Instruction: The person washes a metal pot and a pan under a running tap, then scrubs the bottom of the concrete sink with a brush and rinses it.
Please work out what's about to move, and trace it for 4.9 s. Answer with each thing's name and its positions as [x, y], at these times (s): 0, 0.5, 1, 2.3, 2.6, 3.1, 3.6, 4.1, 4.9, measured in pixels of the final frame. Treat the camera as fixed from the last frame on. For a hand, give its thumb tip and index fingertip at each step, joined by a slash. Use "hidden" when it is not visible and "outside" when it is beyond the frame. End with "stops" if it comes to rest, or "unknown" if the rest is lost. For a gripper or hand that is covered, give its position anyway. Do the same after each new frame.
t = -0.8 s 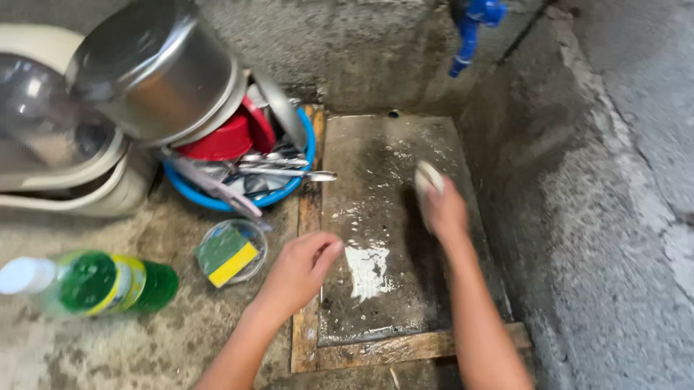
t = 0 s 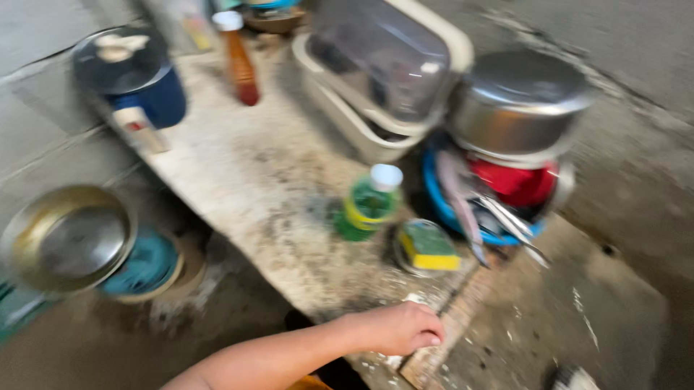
white scrub brush: [575, 379] hidden hidden hidden hidden hidden hidden hidden outside
greasy metal pan with tube handle: [68, 241] [68, 241] [68, 241] [68, 241] [61, 274] [54, 236] [54, 248] [32, 326] outside
round steel lid: [82, 243] [82, 243] [82, 243] [82, 243] [72, 278] [67, 241] [66, 250] [55, 322] outside
left hand: [435, 343]/[436, 339] [311, 324]/[302, 334] [170, 327]/[171, 332] [76, 326]/[84, 324] [36, 338]/[52, 332] [17, 273]/[13, 273] outside outside outside

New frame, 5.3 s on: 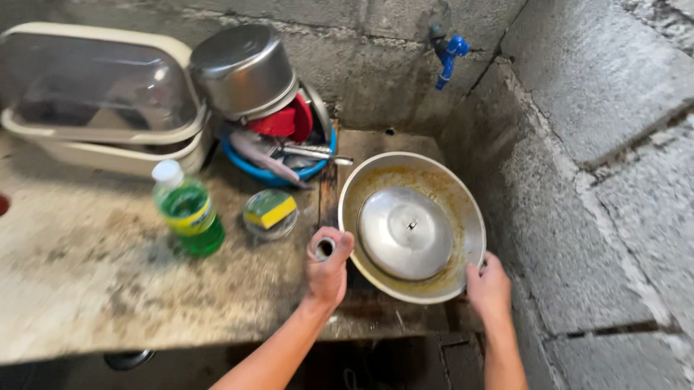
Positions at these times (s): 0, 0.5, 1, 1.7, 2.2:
greasy metal pan with tube handle: [412, 226] [405, 174] [407, 169] [401, 176] [399, 176]
round steel lid: [406, 233] [398, 192] [395, 186] [469, 183] [392, 184]
left hand: [349, 240]/[343, 249] [367, 188]/[364, 201] [362, 179]/[361, 190] [353, 208]/[343, 196] [358, 199]/[353, 201]
right hand: [469, 265]/[481, 253] [411, 199]/[417, 186] [404, 182]/[402, 182] [470, 192]/[475, 185] [403, 177]/[401, 179]

